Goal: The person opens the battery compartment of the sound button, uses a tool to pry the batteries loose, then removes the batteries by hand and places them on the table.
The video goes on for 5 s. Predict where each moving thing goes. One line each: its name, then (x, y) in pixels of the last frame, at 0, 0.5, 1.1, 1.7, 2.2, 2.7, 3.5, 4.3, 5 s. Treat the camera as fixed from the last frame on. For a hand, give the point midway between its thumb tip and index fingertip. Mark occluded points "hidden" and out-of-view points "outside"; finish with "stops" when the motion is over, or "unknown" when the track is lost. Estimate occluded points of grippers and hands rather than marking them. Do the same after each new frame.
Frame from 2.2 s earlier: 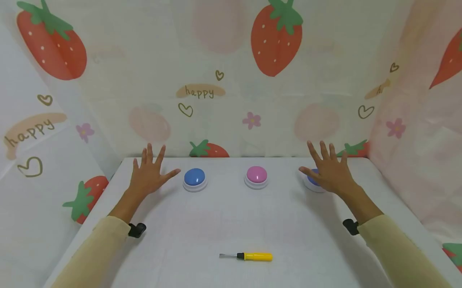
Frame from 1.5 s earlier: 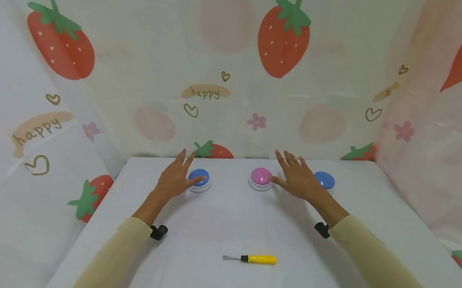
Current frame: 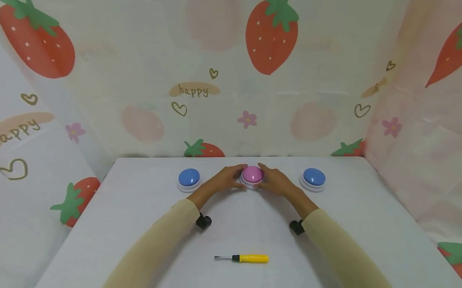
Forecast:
pink sound button with white base: (252, 176) (252, 175) (251, 177) (249, 179) (246, 190) (246, 190) (245, 198) (244, 207) (244, 208)
left hand: (243, 174) (244, 171) (243, 176) (239, 177) (236, 185) (235, 184) (235, 193) (235, 200) (235, 201)
right hand: (252, 173) (250, 171) (250, 174) (251, 176) (248, 184) (250, 184) (247, 192) (247, 204) (251, 210)

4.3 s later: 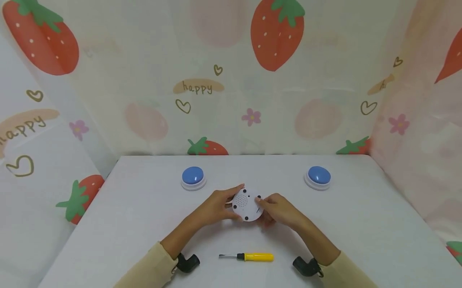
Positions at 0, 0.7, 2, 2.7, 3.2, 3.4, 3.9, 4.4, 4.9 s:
right hand: (252, 203) (255, 209) (255, 218) (254, 206) (246, 210) (245, 210) (244, 210) (245, 215) (246, 216)

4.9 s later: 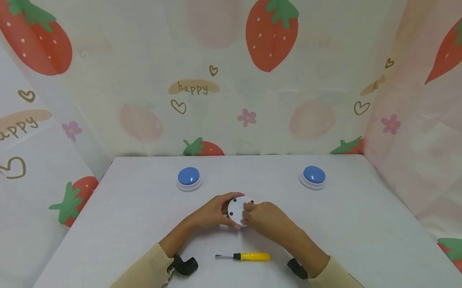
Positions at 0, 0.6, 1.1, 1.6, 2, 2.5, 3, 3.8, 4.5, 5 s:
white battery cover: hidden hidden (241, 217) (240, 215) (241, 215) (240, 215) (240, 214) (270, 201) (300, 197) (301, 198)
right hand: (242, 216) (245, 215) (244, 216) (241, 213) (243, 210) (244, 211) (245, 212) (269, 200) (296, 195) (299, 196)

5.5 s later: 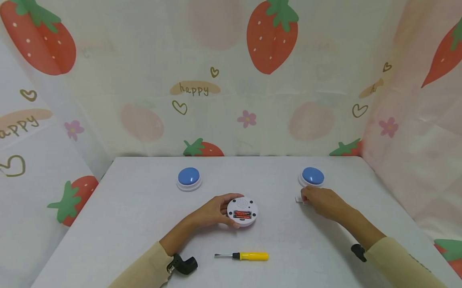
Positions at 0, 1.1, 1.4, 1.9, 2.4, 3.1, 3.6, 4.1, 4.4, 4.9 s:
yellow-handled screwdriver: (243, 256) (243, 256) (243, 256) (242, 256) (241, 255) (246, 244) (264, 213) (268, 208) stops
right hand: (298, 199) (269, 221) (254, 235) (243, 246) (242, 250) (244, 242) (262, 213) (265, 206) stops

